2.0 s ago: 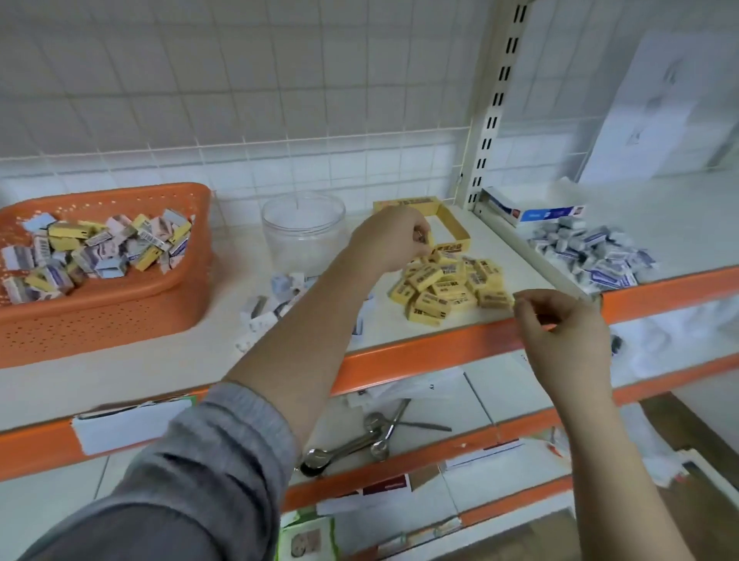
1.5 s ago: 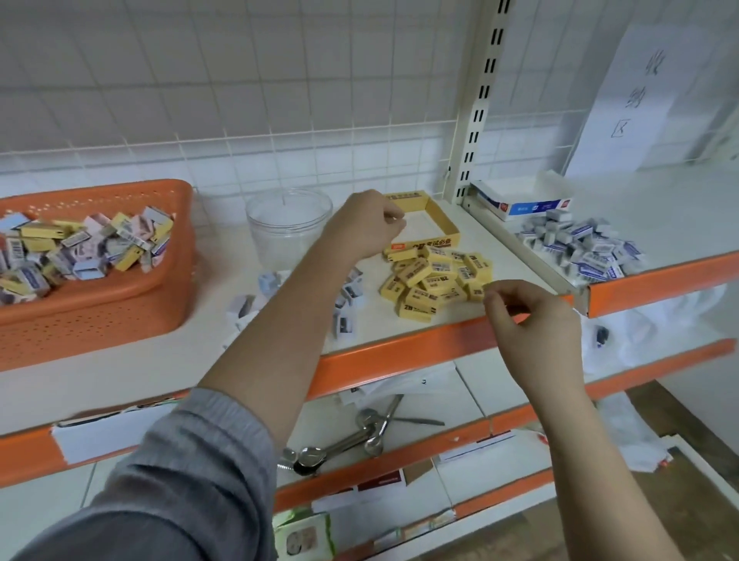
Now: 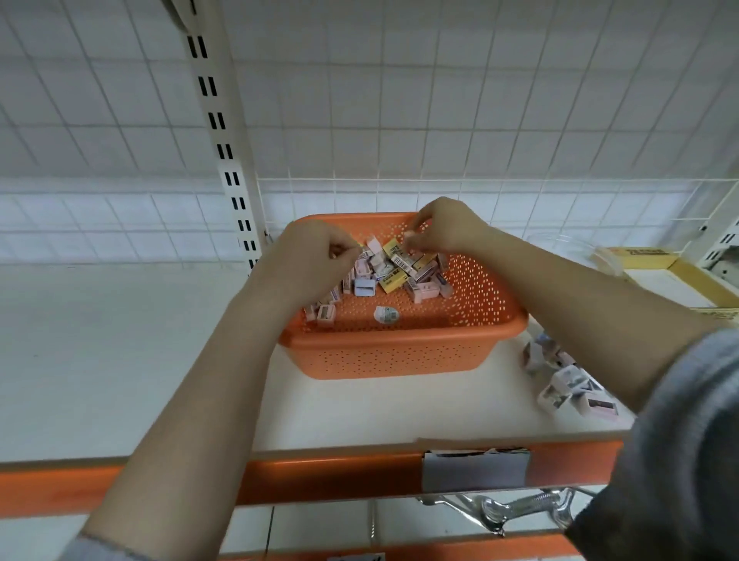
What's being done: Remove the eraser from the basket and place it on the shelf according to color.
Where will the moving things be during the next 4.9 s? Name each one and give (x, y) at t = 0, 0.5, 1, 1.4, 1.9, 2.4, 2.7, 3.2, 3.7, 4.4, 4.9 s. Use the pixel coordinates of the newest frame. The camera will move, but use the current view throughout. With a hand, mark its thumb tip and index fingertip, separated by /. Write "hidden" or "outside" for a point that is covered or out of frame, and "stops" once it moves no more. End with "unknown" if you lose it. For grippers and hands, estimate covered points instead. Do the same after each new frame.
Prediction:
pink eraser: (411, 239) (528, 289) (566, 320) (705, 325) (587, 322) stops
pink eraser: hidden hidden (413, 232) (581, 290) (589, 351) (573, 343) (591, 341) hidden hidden hidden hidden
pink eraser: (425, 291) (425, 291) (425, 291) (425, 291) (425, 291) (425, 291) (425, 291) (425, 291) (415, 289) (566, 292) (597, 334)
left hand: (357, 246)/(364, 250) (370, 255)/(385, 239) (419, 237)/(420, 218) (573, 296)/(570, 271) (592, 347)/(573, 318) (566, 342)/(550, 313) (547, 283)/(549, 270) (368, 271)/(374, 264) (347, 275)/(354, 268) (407, 284)/(427, 278) (431, 280)/(442, 272)
right hand: (404, 240)/(412, 235) (529, 288)/(521, 279) (573, 318)/(569, 306) (690, 319)/(685, 314) (601, 310)/(600, 324) (687, 349)/(682, 352) (671, 336)/(673, 339) (467, 253)/(456, 257) (432, 295)/(427, 284) (567, 291)/(558, 294) (589, 336)/(586, 332)

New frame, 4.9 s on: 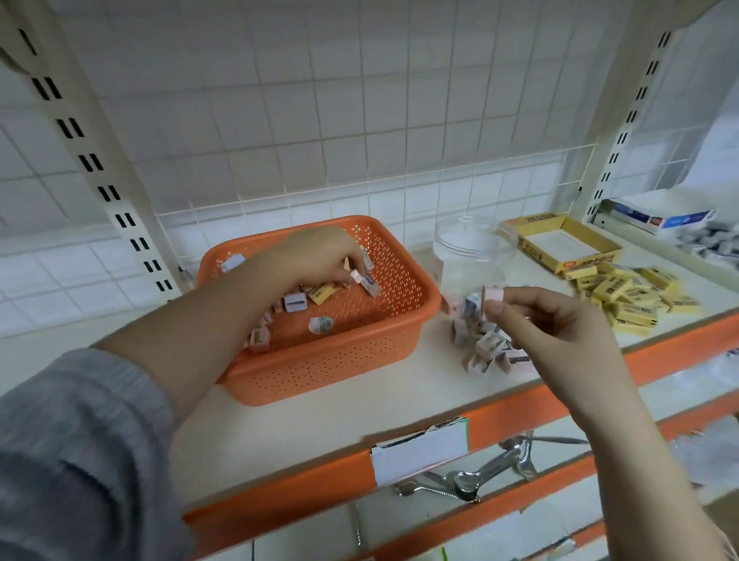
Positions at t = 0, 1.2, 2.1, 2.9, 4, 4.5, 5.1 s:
pink eraser: (493, 301) (543, 311) (552, 310) stops
white and blue eraser: hidden (501, 282) outside hidden hidden hidden hidden
white and blue eraser: hidden hidden hidden hidden hidden (315, 270) (435, 250)
left hand: (355, 282)/(365, 273) (537, 287)/(526, 267) outside (716, 190)/(716, 188) (262, 276)/(272, 271) (246, 285)/(257, 279) (333, 284)/(321, 277)
right hand: (487, 304)/(484, 302) (550, 295)/(545, 287) outside outside (350, 252)/(348, 256) (322, 271)/(333, 267) (433, 254)/(433, 260)

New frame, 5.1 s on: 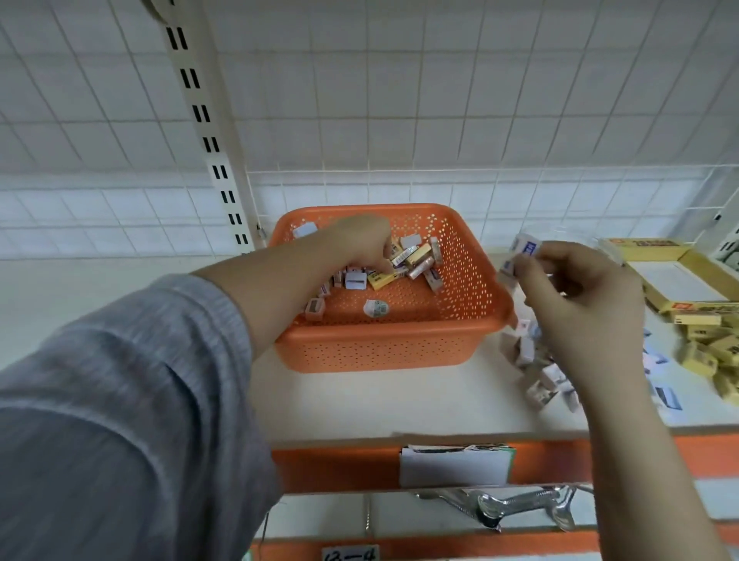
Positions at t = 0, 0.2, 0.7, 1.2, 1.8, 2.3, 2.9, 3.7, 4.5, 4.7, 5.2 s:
white and blue eraser: (521, 257) (538, 271) (564, 294) outside outside outside outside hidden hidden hidden hidden
yellow eraser: (382, 278) (382, 278) (416, 245) (679, 276) outside hidden hidden hidden hidden hidden hidden
left hand: (396, 270)/(385, 261) (399, 286)/(385, 269) (433, 247)/(423, 227) (664, 283)/(656, 250) outside outside outside outside outside outside outside
right hand: (516, 260)/(516, 267) (535, 273)/(533, 280) (561, 295)/(559, 300) outside outside outside outside outside outside outside outside

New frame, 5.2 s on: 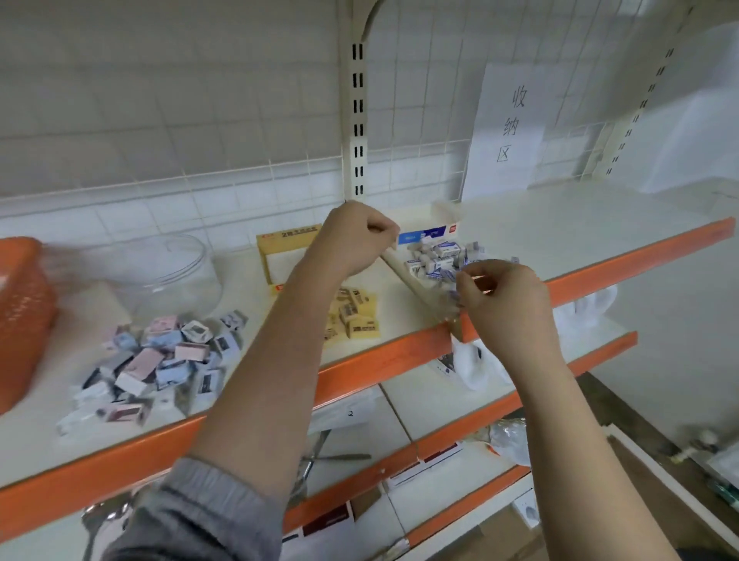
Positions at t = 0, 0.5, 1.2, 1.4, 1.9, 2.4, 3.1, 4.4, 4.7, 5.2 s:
white and blue eraser: hidden hidden hidden hidden outside outside outside (366, 329) (416, 307) (510, 255)
yellow eraser: hidden hidden outside outside outside outside outside (290, 287) (313, 298) hidden
left hand: (393, 225)/(403, 230) outside outside outside outside outside outside (289, 290)/(294, 275) (305, 277)/(311, 271) (389, 284)/(398, 286)
right hand: (462, 271)/(454, 275) (6, 314)/outside outside outside outside outside outside (359, 337)/(370, 320) (411, 308)/(421, 295) (508, 244)/(516, 251)

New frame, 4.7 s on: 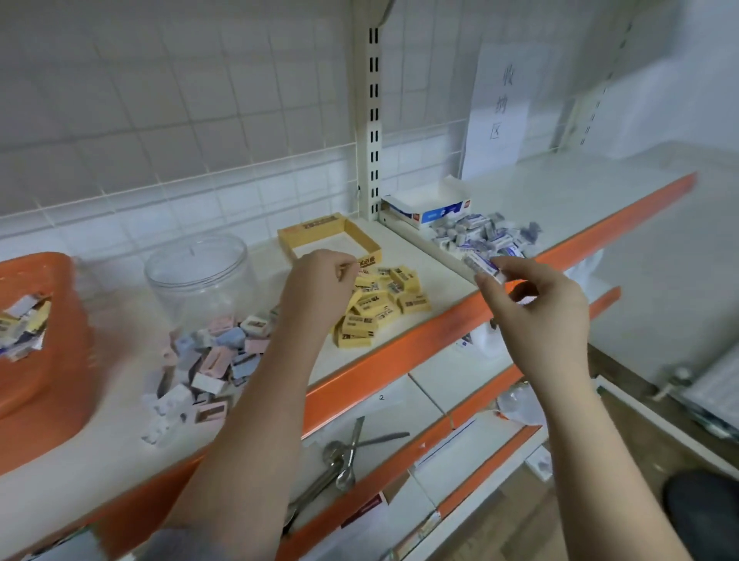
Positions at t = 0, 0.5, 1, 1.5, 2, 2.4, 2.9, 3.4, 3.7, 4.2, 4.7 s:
white and blue eraser: (484, 268) (530, 220) hidden hidden hidden hidden hidden hidden hidden hidden hidden
pink eraser: outside outside outside outside outside outside outside outside outside outside (169, 348)
light blue eraser: outside outside outside outside outside outside outside outside outside outside (44, 315)
left hand: (356, 259)/(356, 254) (441, 255)/(446, 256) (413, 244)/(415, 240) outside/(11, 311) outside outside outside outside outside outside (64, 323)/(50, 308)
right hand: (481, 270)/(486, 257) (529, 209)/(534, 215) (507, 217)/(498, 223) (178, 309)/(165, 312) outside outside outside outside outside outside (156, 351)/(170, 352)

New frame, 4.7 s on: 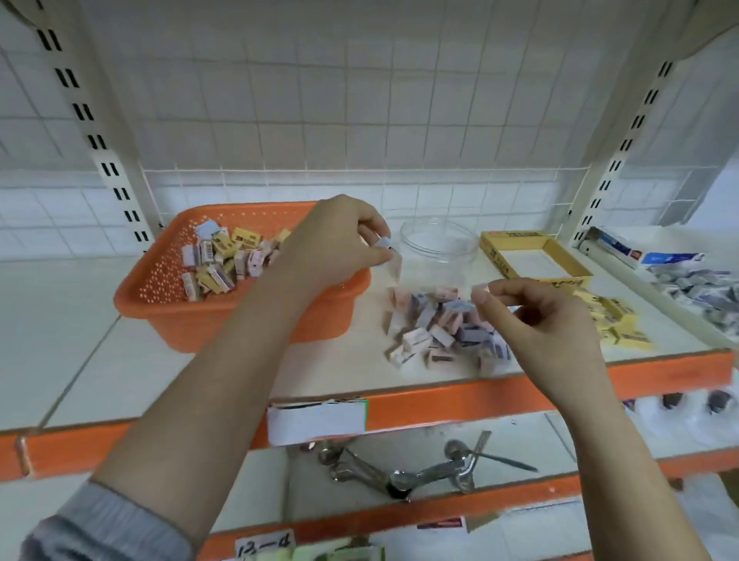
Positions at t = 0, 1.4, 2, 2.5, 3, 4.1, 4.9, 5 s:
pink eraser: (480, 293) (495, 318) hidden hidden hidden hidden hidden hidden
light blue eraser: (385, 243) (420, 306) hidden hidden hidden hidden hidden hidden
white and blue eraser: hidden hidden hidden (242, 260) (287, 224) (455, 273) outside outside
yellow eraser: (246, 237) (246, 237) (246, 237) (246, 237) (250, 238) (335, 246) (580, 297) (587, 302)
left hand: (391, 252)/(386, 239) (381, 256)/(383, 244) (183, 229)/(190, 225) (144, 223)/(146, 222) (219, 242)/(235, 233) (336, 256)/(339, 235) (615, 303)/(599, 280) (623, 305)/(607, 285)
right hand: (474, 291)/(477, 296) (490, 292)/(480, 290) (275, 232)/(275, 231) (232, 265)/(246, 253) (277, 227)/(289, 224) (456, 267)/(456, 266) outside outside

